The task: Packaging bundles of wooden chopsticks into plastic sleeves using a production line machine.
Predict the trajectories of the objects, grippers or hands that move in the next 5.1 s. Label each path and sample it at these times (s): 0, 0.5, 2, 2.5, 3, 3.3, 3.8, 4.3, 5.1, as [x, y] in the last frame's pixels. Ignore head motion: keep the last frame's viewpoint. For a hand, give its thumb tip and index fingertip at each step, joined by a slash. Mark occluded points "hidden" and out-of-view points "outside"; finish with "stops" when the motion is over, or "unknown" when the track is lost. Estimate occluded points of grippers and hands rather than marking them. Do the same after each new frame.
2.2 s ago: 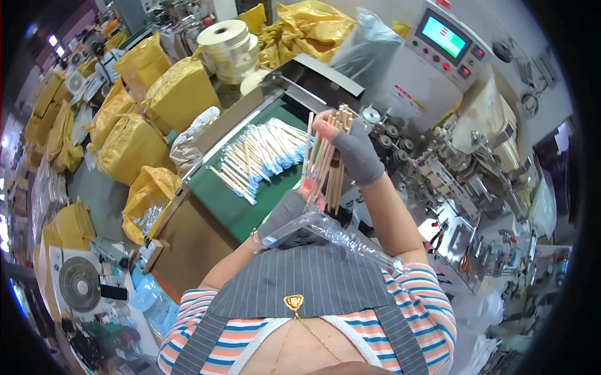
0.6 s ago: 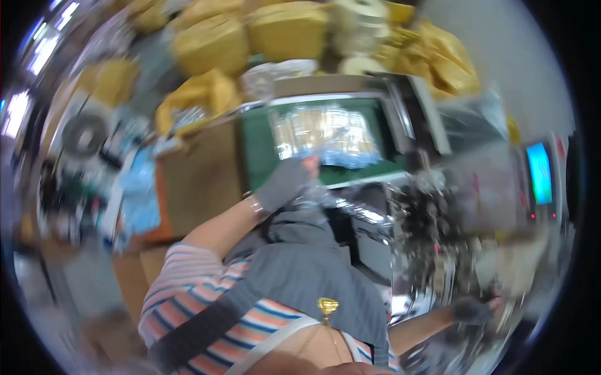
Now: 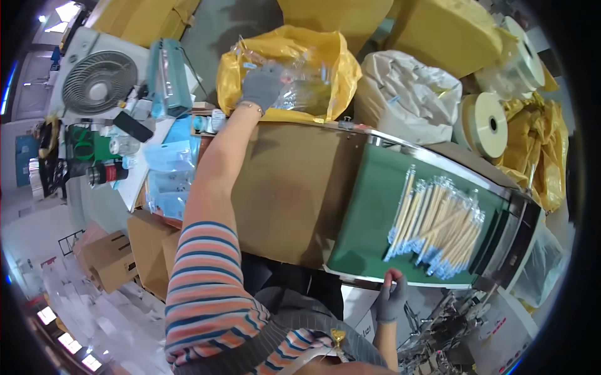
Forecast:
bunch of empty clear plastic sleeves: [293, 82] [284, 97] hidden hidden hidden hidden hidden hidden hidden
bunch of sleeved chopsticks: hidden hidden hidden hidden [440, 215] [451, 242] [387, 364] outside outside
left hand: [286, 79]/[279, 66] [318, 113]/[322, 99] [133, 18]/[169, 1] [253, 254]/[259, 254] [320, 264]/[323, 258] [371, 285]/[372, 272] outside/[368, 362] outside/[391, 368] outside/[408, 369]
right hand: [390, 276]/[391, 272] [349, 201]/[362, 181] [265, 132]/[271, 115] [388, 149]/[406, 137] [435, 229]/[443, 228] [436, 254]/[434, 248] outside/[404, 365] outside outside

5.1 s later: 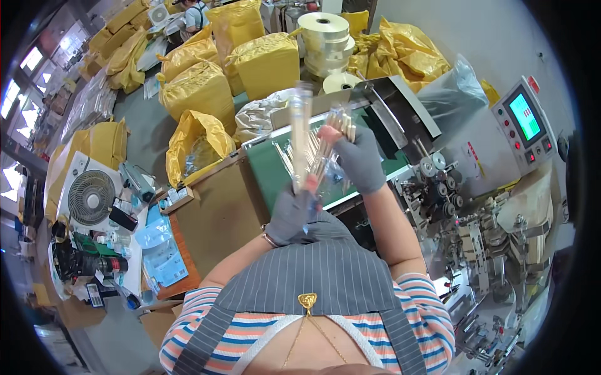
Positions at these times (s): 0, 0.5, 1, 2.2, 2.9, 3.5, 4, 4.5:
bunch of sleeved chopsticks: [308, 155] [295, 148] [290, 142] [304, 157] [318, 153] [324, 169] hidden hidden
bundle of bare wooden chopsticks: hidden hidden [429, 99] [356, 142] [354, 142] [359, 152] [329, 131] [323, 234]
bunch of empty clear plastic sleeves: hidden hidden [321, 214] [332, 221] [340, 222] [335, 214] [293, 211] [187, 145]
left hand: [310, 178]/[316, 178] [299, 167]/[311, 179] [308, 182]/[308, 185] [304, 171]/[318, 175] [319, 176]/[327, 195] [307, 180]/[316, 196] [260, 183]/[268, 203] [191, 153]/[182, 151]
right hand: [327, 135]/[322, 136] [333, 155]/[328, 159] [454, 81]/[449, 84] [333, 137]/[332, 140] [356, 115]/[351, 119] [331, 141]/[331, 144] [333, 96]/[328, 96] [331, 203]/[330, 207]

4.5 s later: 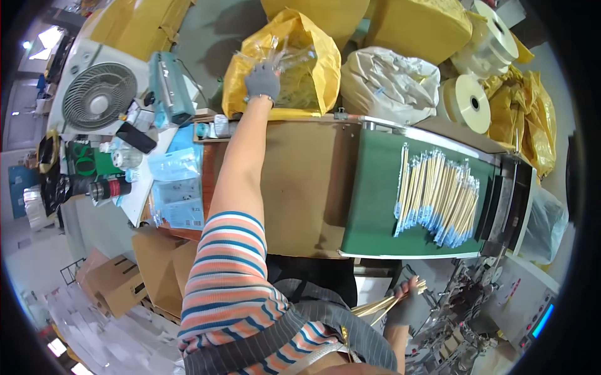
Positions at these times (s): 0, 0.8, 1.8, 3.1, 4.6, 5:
bundle of bare wooden chopsticks: [387, 303] [436, 342] hidden hidden hidden hidden
bunch of sleeved chopsticks: hidden [404, 177] [436, 218] [360, 300] [456, 337] [461, 344]
left hand: [281, 76]/[268, 66] [412, 191]/[393, 167] [432, 222]/[431, 217] [351, 322]/[348, 322] [424, 353]/[423, 346] [421, 357]/[420, 348]
right hand: [418, 278]/[414, 281] [453, 336]/[450, 333] unknown

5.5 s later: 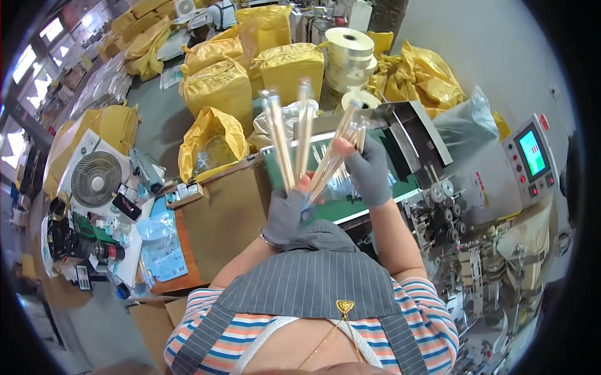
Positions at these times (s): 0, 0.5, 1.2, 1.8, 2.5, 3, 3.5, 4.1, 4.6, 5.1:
bunch of sleeved chopsticks: [300, 150] [330, 133] [347, 146] [326, 138] [350, 154] [334, 151] [367, 160] [387, 155] hidden hidden
bundle of bare wooden chopsticks: hidden [371, 155] [420, 152] [381, 164] [391, 144] [405, 156] [406, 167] [397, 190] [566, 223] [537, 249]
bunch of empty clear plastic sleeves: hidden hidden [363, 212] [360, 211] [371, 218] [370, 220] [376, 217] [374, 218] [404, 203] [394, 179]
left hand: [308, 184]/[318, 184] [336, 161]/[339, 171] [355, 184]/[350, 187] [330, 170]/[339, 177] [351, 179]/[351, 185] [347, 171]/[352, 179] [364, 193]/[361, 199] [361, 179]/[373, 186] [406, 178]/[399, 189] [393, 156]/[389, 170]
right hand: [338, 147]/[338, 156] [371, 155]/[364, 142] [437, 114]/[429, 112] [367, 148]/[357, 149] [380, 133]/[375, 138] [401, 132]/[392, 137] [402, 133]/[394, 135] [388, 177]/[381, 176] unknown

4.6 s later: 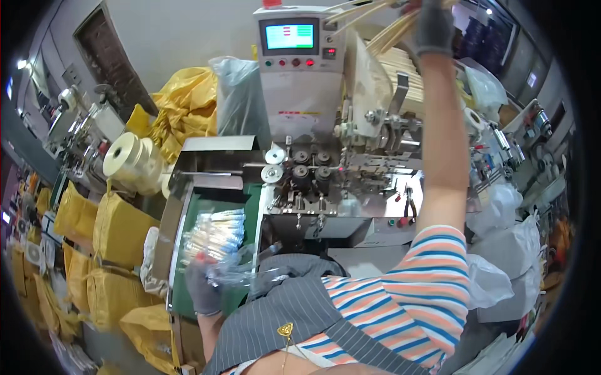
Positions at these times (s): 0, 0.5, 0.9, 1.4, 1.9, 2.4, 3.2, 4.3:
bundle of bare wooden chopsticks: [394, 26] [402, 73] hidden hidden hidden hidden hidden hidden
bunch of empty clear plastic sleeves: [230, 267] [211, 253] [180, 295] [115, 351] [160, 346] hidden hidden hidden
bunch of sleeved chopsticks: hidden hidden hidden hidden hidden [213, 246] [229, 282] [165, 286]
left hand: [204, 258]/[216, 263] [186, 247]/[201, 254] [155, 297]/[169, 296] [113, 359]/[116, 356] [161, 336]/[165, 336] [203, 364]/[207, 362] [248, 300]/[251, 289] [202, 310]/[205, 309]
right hand: [421, 5]/[413, 9] [392, 78]/[392, 65] [361, 108]/[350, 101] [245, 297]/[245, 294] [244, 281]/[245, 275] [219, 256]/[224, 244] [225, 265]/[231, 270] [185, 156]/[184, 165]

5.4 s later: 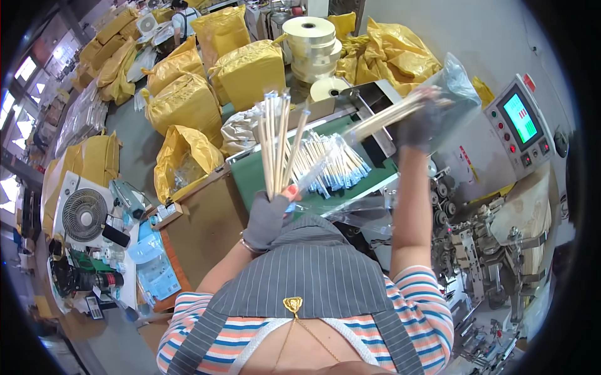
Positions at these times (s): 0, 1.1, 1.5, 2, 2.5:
bunch of sleeved chopsticks: [279, 150] [296, 154] [299, 158] [189, 211] [162, 248]
bundle of bare wooden chopsticks: [396, 112] [343, 147] [410, 120] [241, 116] [165, 139]
bunch of empty clear plastic sleeves: [333, 208] [337, 209] [341, 208] [235, 215] [192, 243]
left hand: [293, 187]/[294, 200] [303, 201]/[306, 185] [292, 185]/[304, 198] [193, 232]/[215, 231] [171, 264]/[184, 261]
right hand: [419, 100]/[421, 95] [335, 119]/[328, 132] [430, 83]/[423, 89] [224, 86]/[227, 92] [145, 127]/[150, 127]

